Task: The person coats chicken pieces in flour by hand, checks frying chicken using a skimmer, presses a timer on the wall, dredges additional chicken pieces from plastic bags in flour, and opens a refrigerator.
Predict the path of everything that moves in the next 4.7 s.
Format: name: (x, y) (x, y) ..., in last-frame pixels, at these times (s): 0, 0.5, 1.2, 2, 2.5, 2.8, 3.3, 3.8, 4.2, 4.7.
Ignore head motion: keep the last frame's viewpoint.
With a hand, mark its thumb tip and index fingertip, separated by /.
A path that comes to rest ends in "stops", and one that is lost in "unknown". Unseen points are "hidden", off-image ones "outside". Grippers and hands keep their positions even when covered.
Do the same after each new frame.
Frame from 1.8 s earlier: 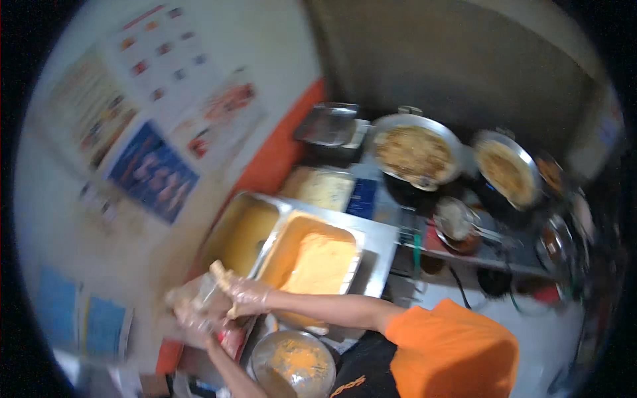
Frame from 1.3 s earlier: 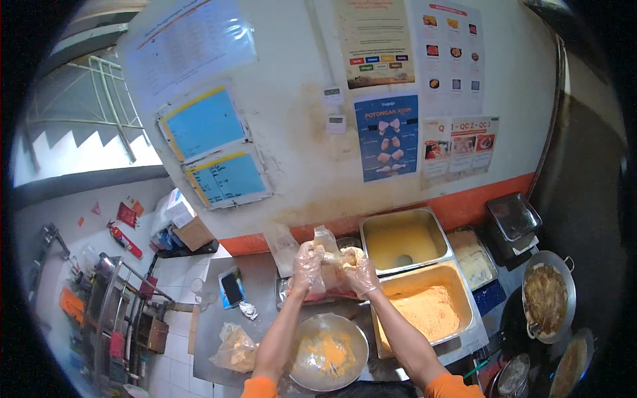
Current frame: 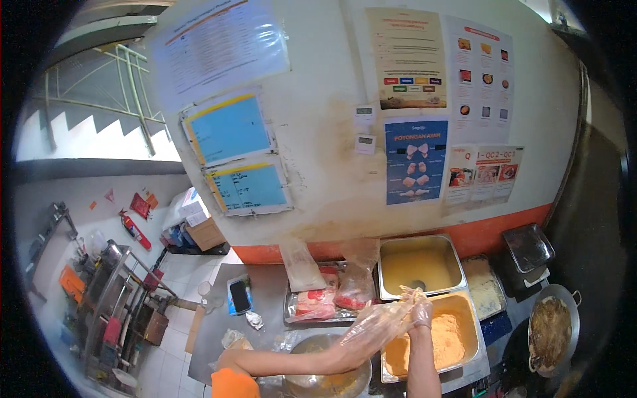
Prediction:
left hand: (373, 347)/(392, 330) (351, 158)/(344, 154) (365, 141)/(362, 139) (362, 142)/(362, 141) (364, 141)/(364, 140) (357, 138)/(362, 139) (349, 164)/(346, 159) (379, 367)/(385, 360) (381, 354)/(381, 339) (353, 341)/(369, 334)
right hand: (419, 286)/(405, 285) (459, 320)/(449, 313) (480, 344)/(475, 338) (478, 339)/(469, 332) (479, 341)/(471, 333) (479, 340)/(472, 332) (483, 334)/(471, 324) (465, 307)/(458, 300) (416, 333)/(414, 318) (362, 373)/(366, 359)

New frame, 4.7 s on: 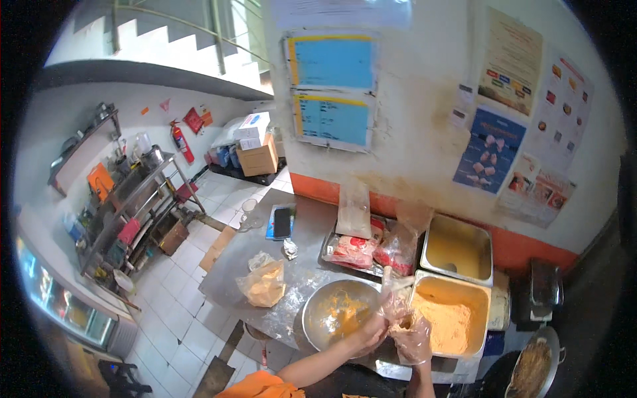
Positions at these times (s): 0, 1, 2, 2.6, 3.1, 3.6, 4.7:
clear plastic bag of raw chicken: (400, 242) (406, 245) (399, 207) (411, 254) (419, 265) (397, 280) (389, 293)
left hand: (387, 293)/(401, 292) (299, 268)/(322, 258) (366, 268)/(375, 254) (377, 259)/(371, 251) (373, 258)/(375, 249) (355, 259)/(376, 256) (373, 266)/(375, 263)
right hand: (389, 326)/(396, 313) (421, 228)/(431, 225) (408, 202)/(407, 198) (440, 240)/(436, 228) (450, 273)/(447, 263) (431, 286)/(427, 275) (399, 301)/(413, 297)

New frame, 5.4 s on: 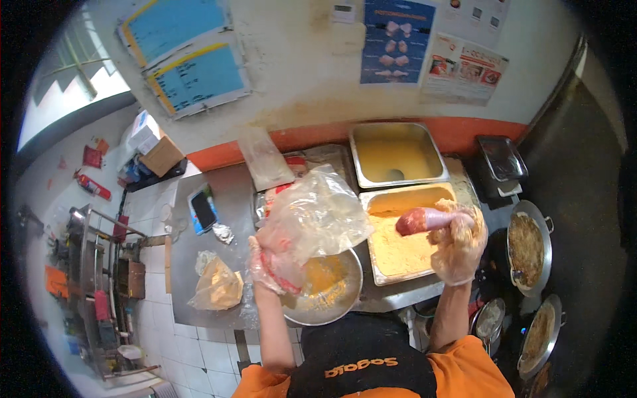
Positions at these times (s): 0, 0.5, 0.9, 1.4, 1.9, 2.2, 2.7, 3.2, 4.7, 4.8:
clear plastic bag of raw chicken: (309, 227) (315, 228) (331, 237) (350, 247) (348, 245) (359, 244) (362, 245) (362, 251) (356, 253) (353, 253)
raw chicken drumstick: (422, 221) (415, 347) (402, 235) (391, 227) (381, 220) (402, 226) (396, 234) (399, 219) stops
raw chicken drumstick: hidden hidden hidden hidden hidden hidden hidden (405, 237) (423, 232) (423, 232)
left hand: (253, 234)/(277, 222) (252, 237)/(272, 224) (275, 230)/(298, 222) (308, 227)/(319, 226) (315, 217)/(325, 218) (320, 212)/(328, 215) (324, 218)/(333, 222) (328, 216)/(335, 219) (320, 220)/(329, 224) (317, 220)/(327, 223)
right hand: (456, 216)/(450, 209) (469, 324)/(491, 286) (401, 237)/(396, 223) (372, 246)/(371, 233) (382, 231)/(381, 217) (397, 229)/(399, 220) (402, 238)/(405, 224) (402, 243)/(406, 233) (394, 245)/(391, 240) (386, 251)/(382, 246)

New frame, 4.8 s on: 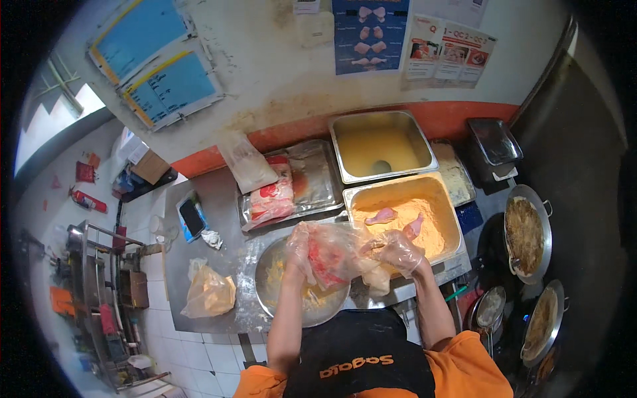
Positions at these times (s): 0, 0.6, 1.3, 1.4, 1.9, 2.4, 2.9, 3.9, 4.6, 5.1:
clear plastic bag of raw chicken: (341, 255) (337, 238) (327, 230) (323, 236) (314, 246) (284, 228) (279, 264) outside outside hidden
raw chicken drumstick: hidden hidden hidden hidden hidden (406, 236) (393, 225) hidden hidden hidden
left hand: (304, 222)/(314, 224) (304, 229)/(322, 220) (319, 246)/(312, 235) (311, 250)/(305, 237) (303, 251)/(293, 233) (244, 236)/(237, 225) (249, 309)/(252, 278) outside outside unknown
right hand: (375, 251)/(370, 246) (358, 224)/(355, 218) (353, 244)/(345, 219) (335, 249)/(332, 221) (327, 260)/(326, 249) (396, 237)/(395, 228) (336, 304)/(323, 246) outside outside unknown

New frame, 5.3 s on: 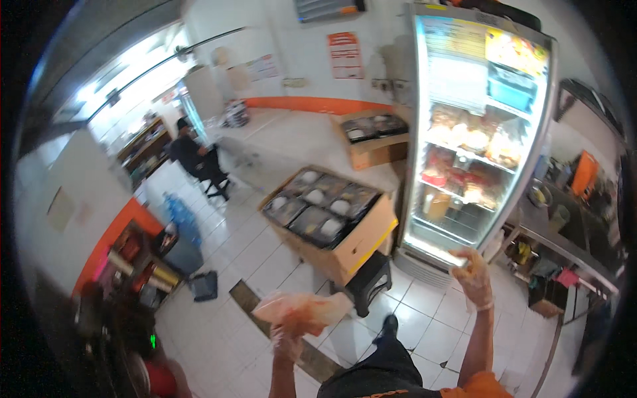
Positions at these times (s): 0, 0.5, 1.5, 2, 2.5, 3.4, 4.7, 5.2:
clear plastic bag of raw chicken: (302, 311) (297, 224) (318, 182) (358, 142) (359, 140) hidden hidden hidden
glass refrigerator door: (473, 139) (473, 139) (472, 118) (464, 119) (444, 104) (463, 123) stops
left hand: (296, 318)/(291, 308) (291, 225)/(290, 221) (312, 179)/(304, 178) (358, 149)/(357, 139) (367, 138)/(365, 136) (341, 130)/(338, 127) (268, 226)/(271, 224) (407, 352)/(414, 349)
right hand: (452, 265)/(458, 252) (410, 151)/(413, 141) (401, 145)/(408, 144) (395, 145)/(405, 143) (392, 154)/(398, 155) (437, 226)/(439, 225) (408, 237)/(396, 235) outside

